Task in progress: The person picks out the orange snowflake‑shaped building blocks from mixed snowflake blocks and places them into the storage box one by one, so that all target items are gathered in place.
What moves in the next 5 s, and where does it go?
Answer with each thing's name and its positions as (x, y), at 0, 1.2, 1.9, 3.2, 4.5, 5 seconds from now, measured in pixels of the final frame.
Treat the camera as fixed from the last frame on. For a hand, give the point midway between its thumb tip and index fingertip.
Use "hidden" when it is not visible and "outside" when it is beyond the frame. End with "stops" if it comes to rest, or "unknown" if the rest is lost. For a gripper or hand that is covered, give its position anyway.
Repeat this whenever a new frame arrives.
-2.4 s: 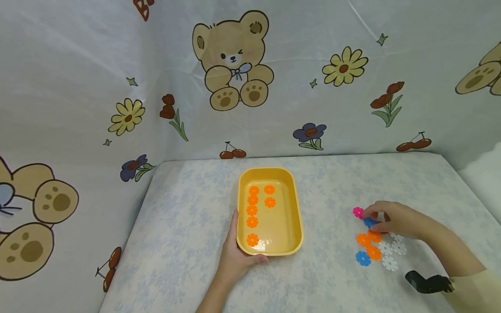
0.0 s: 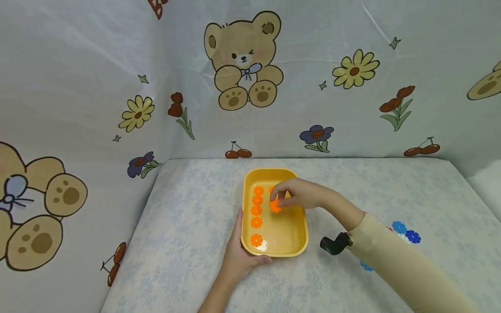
orange snowflake block: hidden hidden hidden (382, 241) (327, 207) (280, 211)
right hand: (278, 206) (277, 217) (282, 198) (386, 247) (331, 208) (284, 209)

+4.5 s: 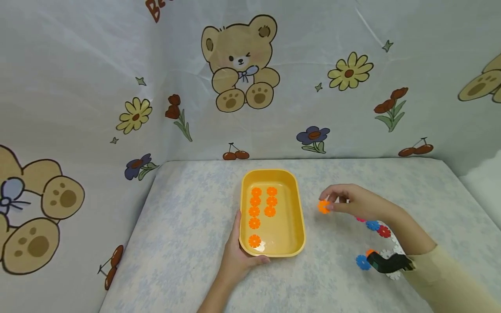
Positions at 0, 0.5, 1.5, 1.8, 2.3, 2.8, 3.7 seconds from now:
orange snowflake block: (324, 207) (278, 211) (270, 224) stops
right hand: (328, 207) (281, 210) (273, 224) (275, 227) (275, 217) (331, 207) (376, 257)

